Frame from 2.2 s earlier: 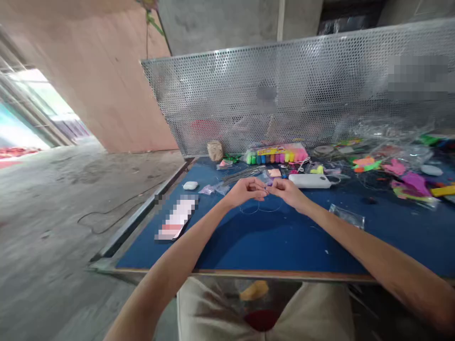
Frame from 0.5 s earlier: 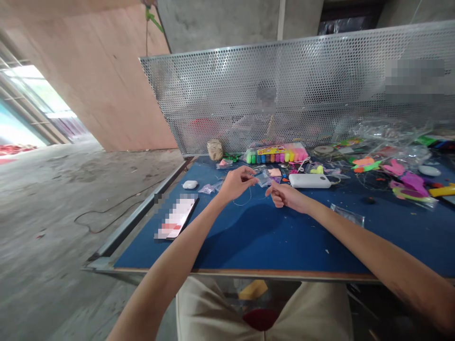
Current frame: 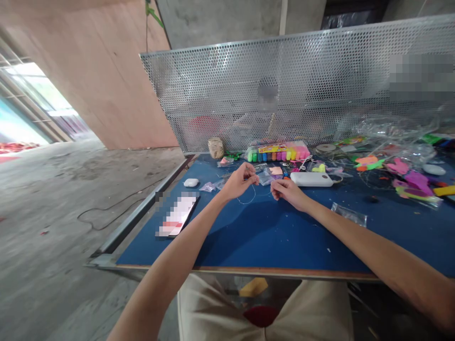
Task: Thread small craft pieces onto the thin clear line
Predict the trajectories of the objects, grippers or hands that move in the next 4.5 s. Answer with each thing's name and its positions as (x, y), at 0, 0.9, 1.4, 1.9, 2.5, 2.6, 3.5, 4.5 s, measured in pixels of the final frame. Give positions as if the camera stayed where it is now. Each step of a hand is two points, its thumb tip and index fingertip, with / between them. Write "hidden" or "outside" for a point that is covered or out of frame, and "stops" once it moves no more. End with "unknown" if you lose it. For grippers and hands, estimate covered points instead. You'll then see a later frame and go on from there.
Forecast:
thin clear line: (253, 196) (255, 194) (257, 192) (258, 193) (259, 194) (259, 194) (269, 195) (263, 186)
left hand: (258, 177)/(254, 174) (257, 175)/(258, 177) (259, 174)/(262, 179) (259, 173)/(260, 179) (260, 173)/(260, 180) (261, 174)/(262, 181) (265, 188)/(265, 186) (260, 187)/(264, 186)
right hand: (273, 184)/(273, 192) (275, 180)/(271, 187) (276, 179)/(275, 188) (277, 178)/(277, 187) (277, 178)/(280, 188) (275, 180)/(275, 187) (293, 203)/(292, 205) (267, 186)/(264, 189)

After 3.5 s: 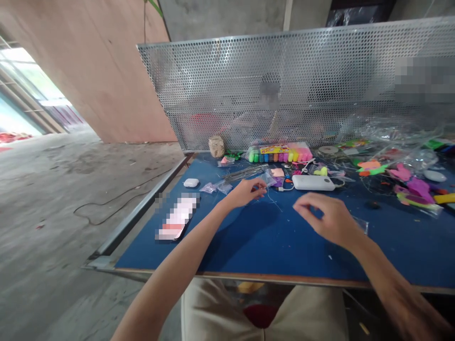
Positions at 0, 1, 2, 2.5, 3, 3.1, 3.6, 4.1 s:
thin clear line: (271, 199) (266, 190) stops
left hand: (267, 191)/(267, 189) (263, 191)/(267, 190) (270, 189)/(267, 180) (264, 183)/(267, 185) (263, 182)/(264, 187) (263, 180)/(264, 186) (268, 185)/(269, 184) (268, 185)/(270, 184)
right hand: (297, 210)/(295, 211) (269, 190)/(267, 192) (273, 183)/(271, 186) (269, 187)/(268, 186) (270, 188)/(268, 187) (267, 190)/(267, 186) (267, 191)/(268, 195) (270, 189)/(268, 184)

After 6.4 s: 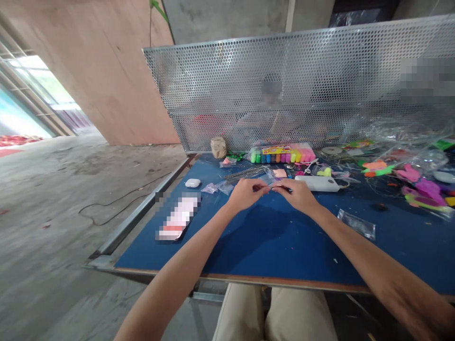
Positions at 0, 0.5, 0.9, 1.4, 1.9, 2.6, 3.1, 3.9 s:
thin clear line: (272, 189) (271, 188) (271, 187) (272, 193) (280, 196) (272, 187) (273, 186) (279, 200)
left hand: (269, 188)/(270, 191) (268, 189)/(268, 192) (269, 192)/(270, 197) (264, 179)/(265, 184) (256, 170)/(264, 172) (264, 176)/(267, 186) (268, 182)/(267, 181) (276, 196)/(277, 192)
right hand: (276, 188)/(271, 189) (275, 190)/(270, 191) (275, 188)/(272, 188) (277, 185)/(274, 185) (279, 188)/(278, 190) (279, 186)/(279, 189) (278, 185)/(279, 189) (279, 185)/(280, 195)

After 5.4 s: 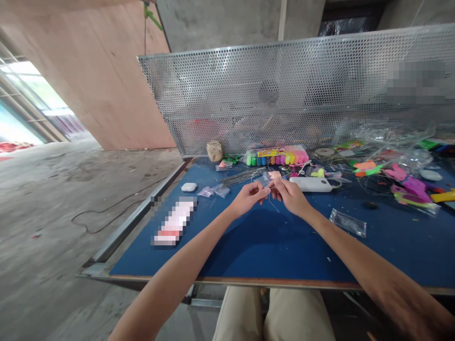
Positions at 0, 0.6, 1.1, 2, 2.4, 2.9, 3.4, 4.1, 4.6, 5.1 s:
thin clear line: (272, 202) (270, 199) (263, 192) (262, 199) (262, 198) (267, 191) (269, 185) stops
left hand: (270, 190)/(260, 197) (256, 178)/(254, 197) (255, 179)/(251, 196) (263, 185)/(266, 193) (265, 187)/(265, 190) (268, 194)/(266, 194) (267, 190)/(263, 182) (266, 191)/(265, 189) (264, 191)/(267, 185) (262, 189)/(263, 187)

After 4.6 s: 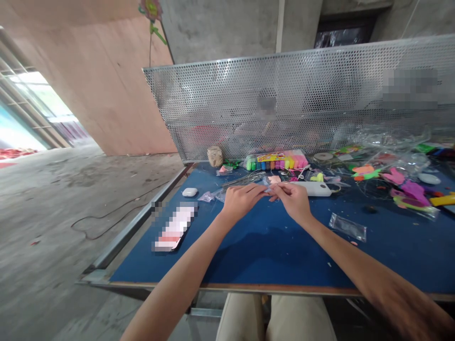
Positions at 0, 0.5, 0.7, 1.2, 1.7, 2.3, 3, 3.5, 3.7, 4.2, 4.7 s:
thin clear line: (267, 189) (268, 190) (267, 190) (267, 191) (263, 189) (260, 189) (262, 190) (263, 198) stops
left hand: (264, 196)/(267, 189) (262, 194)/(264, 192) (263, 195)/(264, 194) (262, 194)/(259, 197) (257, 189)/(260, 184) (258, 184)/(262, 186) (258, 185)/(261, 187) (265, 204)/(266, 198) (264, 205)/(265, 203) (263, 202)/(263, 201) (262, 204)/(263, 206)
right hand: (273, 186)/(271, 191) (272, 187)/(270, 190) (273, 187)/(270, 191) (272, 188)/(269, 192) (269, 192)/(265, 194) (266, 193)/(261, 196) (268, 191)/(264, 194) (268, 198)/(264, 201) (266, 200)/(263, 203) (265, 197)/(262, 199) (264, 201)/(262, 202)

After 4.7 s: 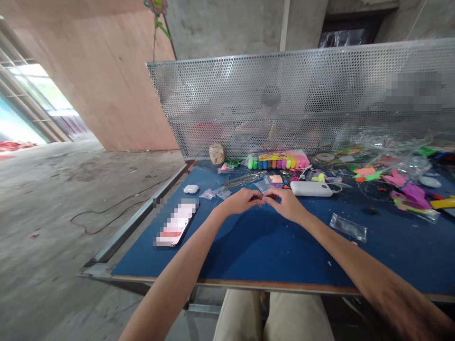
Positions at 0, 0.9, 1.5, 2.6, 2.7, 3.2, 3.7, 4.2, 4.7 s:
left hand: (264, 202)/(264, 204) (267, 207)/(264, 209) (267, 205)/(265, 208) (269, 206)/(271, 209) (270, 207)/(272, 210) (271, 204)/(273, 207) (272, 202)/(270, 207) (270, 201)/(269, 196) (265, 190)/(266, 190)
right hand: (265, 199)/(263, 201) (267, 200)/(264, 203) (267, 195)/(264, 198) (269, 198)/(266, 200) (268, 200)/(265, 202) (268, 197)/(269, 200) (269, 195)/(272, 198) (271, 190)/(273, 193) (271, 199)/(274, 201)

